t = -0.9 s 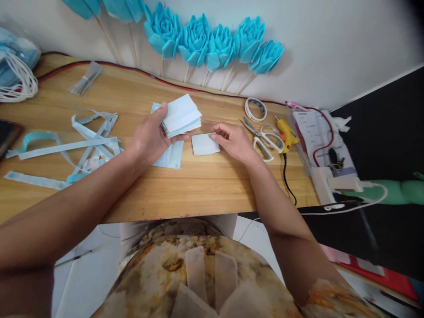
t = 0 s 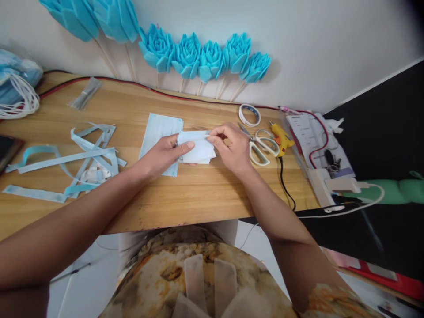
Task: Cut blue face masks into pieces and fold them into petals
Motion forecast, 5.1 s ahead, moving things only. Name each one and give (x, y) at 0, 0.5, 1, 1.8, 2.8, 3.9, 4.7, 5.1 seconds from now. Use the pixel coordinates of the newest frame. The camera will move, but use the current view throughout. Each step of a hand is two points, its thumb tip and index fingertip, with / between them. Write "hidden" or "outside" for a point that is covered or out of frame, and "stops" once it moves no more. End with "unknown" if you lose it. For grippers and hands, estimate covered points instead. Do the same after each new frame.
stack of cut blue mask pieces: (197, 147) (197, 147) (195, 146) (174, 126) (196, 146) (184, 133) (176, 128) (193, 142)
pale blue mask piece: hidden hidden (196, 151) (205, 151) hidden (202, 153) hidden hidden
pale blue mask piece: hidden hidden hidden hidden (196, 146) (239, 120) (202, 152) (204, 159)
left hand: (199, 143)/(201, 146) (191, 131)/(199, 142) (189, 125)/(202, 140) (171, 119)/(169, 121) (194, 136)/(201, 140) (181, 129)/(183, 128) (174, 123)/(173, 123) (194, 137)/(196, 138)
right hand: (208, 134)/(210, 141) (204, 138)/(204, 133) (205, 138)/(206, 141) (206, 144)/(205, 137) (205, 137)/(203, 130) (246, 123)/(239, 119) (206, 148)/(205, 141) (214, 132)/(210, 124)

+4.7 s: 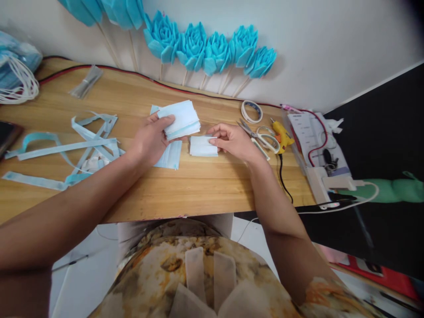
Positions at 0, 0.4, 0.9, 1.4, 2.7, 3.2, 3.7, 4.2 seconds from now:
stack of cut blue mask pieces: (180, 120) (196, 135) (198, 140) (196, 138) (177, 116) (188, 127) (198, 140) (196, 139)
pale blue mask piece: hidden hidden (199, 141) (196, 141) (205, 142) (204, 148) hidden hidden
left hand: (177, 115)/(176, 115) (198, 130)/(199, 131) (201, 135)/(202, 133) (200, 134)/(199, 135) (169, 107)/(175, 111) (183, 114)/(187, 122) (202, 138)/(199, 134) (199, 137)/(198, 132)
right hand: (208, 142)/(207, 135) (217, 126)/(213, 117) (208, 131)/(208, 133) (205, 136)/(204, 139) (208, 138)/(207, 129) (214, 130)/(211, 124) (209, 130)/(207, 125) (208, 135)/(205, 138)

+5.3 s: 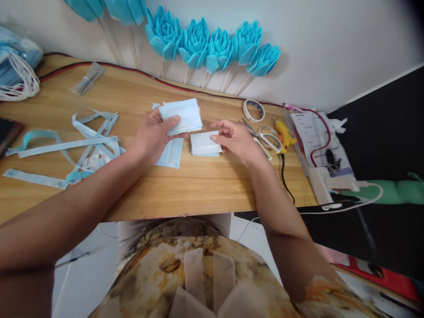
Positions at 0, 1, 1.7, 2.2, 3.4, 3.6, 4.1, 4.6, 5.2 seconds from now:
stack of cut blue mask pieces: (182, 117) (197, 140) (190, 135) (182, 116) (195, 127) (198, 130) (200, 134) (187, 120) (184, 117)
pale blue mask piece: (206, 142) hidden (206, 151) hidden hidden hidden hidden hidden hidden
pale blue mask piece: hidden (198, 142) (209, 125) (207, 140) (206, 149) (206, 149) (206, 149) (206, 149) hidden
pale blue mask piece: hidden hidden hidden hidden hidden hidden (200, 136) (253, 120) (206, 143)
left hand: (185, 117)/(180, 112) (202, 138)/(203, 126) (190, 119)/(193, 130) (175, 105)/(177, 111) (188, 114)/(193, 122) (192, 118)/(198, 125) (192, 120)/(199, 128) (176, 107)/(180, 113) (172, 104)/(177, 110)
right hand: (210, 138)/(208, 129) (205, 133)/(207, 134) (227, 121)/(223, 122) (213, 135)/(216, 135) (219, 123)/(215, 117) (212, 128)/(212, 121) (211, 129)/(212, 131) (251, 109)/(246, 103) (210, 138)/(209, 127)

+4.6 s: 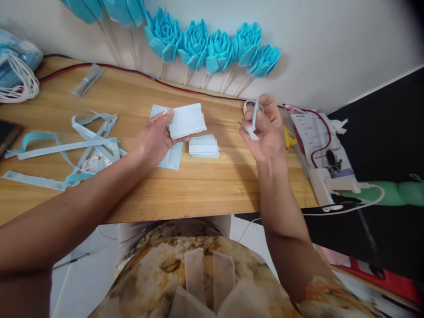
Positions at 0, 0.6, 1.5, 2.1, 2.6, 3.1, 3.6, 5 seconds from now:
stack of cut blue mask pieces: (187, 121) (184, 118) (199, 139) (200, 134) (202, 134) (193, 135) (195, 139) (191, 125)
pale blue mask piece: (254, 121) (206, 144) hidden hidden hidden hidden hidden hidden
pale blue mask piece: hidden hidden hidden hidden (204, 133) (206, 128) (204, 134) (276, 96)
left hand: (176, 108)/(180, 115) (172, 105)/(177, 111) (194, 123)/(199, 132) (195, 121)/(200, 128) (189, 116)/(198, 129) (187, 114)/(195, 128) (196, 122)/(192, 137) (182, 112)/(178, 119)
right hand: (251, 110)/(247, 104) (210, 139)/(209, 128) (216, 131)/(211, 134) (214, 128)/(214, 125) (224, 122)/(220, 125) (220, 123)/(220, 121) (220, 124)/(216, 125) (276, 96)/(263, 102)

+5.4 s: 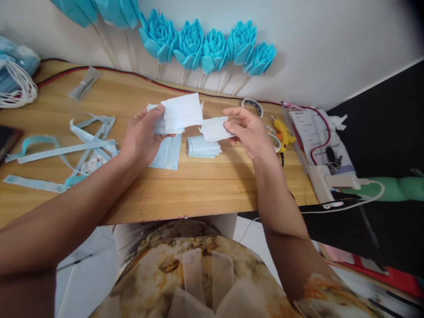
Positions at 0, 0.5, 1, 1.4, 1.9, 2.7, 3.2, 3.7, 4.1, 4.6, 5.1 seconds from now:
stack of cut blue mask pieces: (178, 114) (179, 114) (179, 116) (189, 137) (179, 126) (172, 121) (185, 132) (190, 142) (183, 130) (176, 121) (176, 120)
pale blue mask piece: (216, 129) (207, 142) (204, 145) (204, 145) (204, 145) hidden hidden hidden hidden hidden hidden
pale blue mask piece: (182, 111) (183, 112) (184, 113) (201, 136) (264, 83) (205, 143) (206, 151) (206, 151) (206, 151) (206, 151) hidden
pale blue mask piece: hidden hidden hidden hidden hidden hidden hidden (191, 142) (205, 125) (297, 115) (208, 142)
pale blue mask piece: hidden hidden hidden hidden hidden hidden hidden hidden (183, 130) (176, 121) (176, 120)
left hand: (167, 105)/(164, 109) (166, 104)/(165, 111) (169, 106)/(166, 111) (189, 121)/(185, 130) (179, 110)/(177, 122) (170, 108)/(168, 115) (185, 116)/(182, 126) (196, 128)/(186, 139) (180, 109)/(178, 128) (169, 102)/(170, 115) (167, 101)/(168, 116)
right hand: (221, 121)/(221, 114) (213, 136)/(212, 127) (216, 131)/(214, 132) (217, 122)/(211, 134) (270, 94)/(269, 95) (211, 140)/(210, 132) (217, 121)/(215, 126) (198, 136)/(204, 142) (218, 122)/(217, 125) (272, 107)/(266, 105) (210, 136)/(210, 125)

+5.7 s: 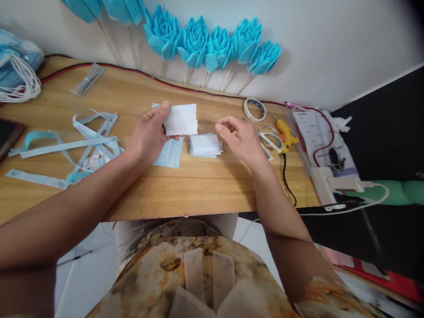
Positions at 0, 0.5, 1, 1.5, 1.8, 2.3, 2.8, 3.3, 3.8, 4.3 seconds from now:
pile of folded mask pieces: (205, 146) (205, 146) (205, 146) (205, 146) (205, 146) (205, 146) (205, 144) (204, 145) (206, 138) (206, 132)
pale blue mask piece: (180, 120) (199, 136) (376, 140) (228, 142) (208, 141) (209, 143) hidden hidden hidden hidden
left hand: (172, 101)/(177, 116) (192, 115)/(197, 133) (211, 164)/(214, 162) (197, 129)/(201, 133) (186, 118)/(191, 125) (199, 142)/(201, 146) (190, 150)/(193, 155) (190, 155)/(187, 163) (201, 140)/(194, 106) (200, 140)/(202, 109)
right hand: (215, 126)/(215, 129) (212, 126)/(215, 128) (349, 123)/(314, 117) (235, 129)/(236, 132) (215, 132)/(217, 131) (214, 134)/(208, 128) (209, 142)/(207, 145) (206, 141)/(200, 131) (207, 141)/(208, 138) (208, 143)/(206, 121)

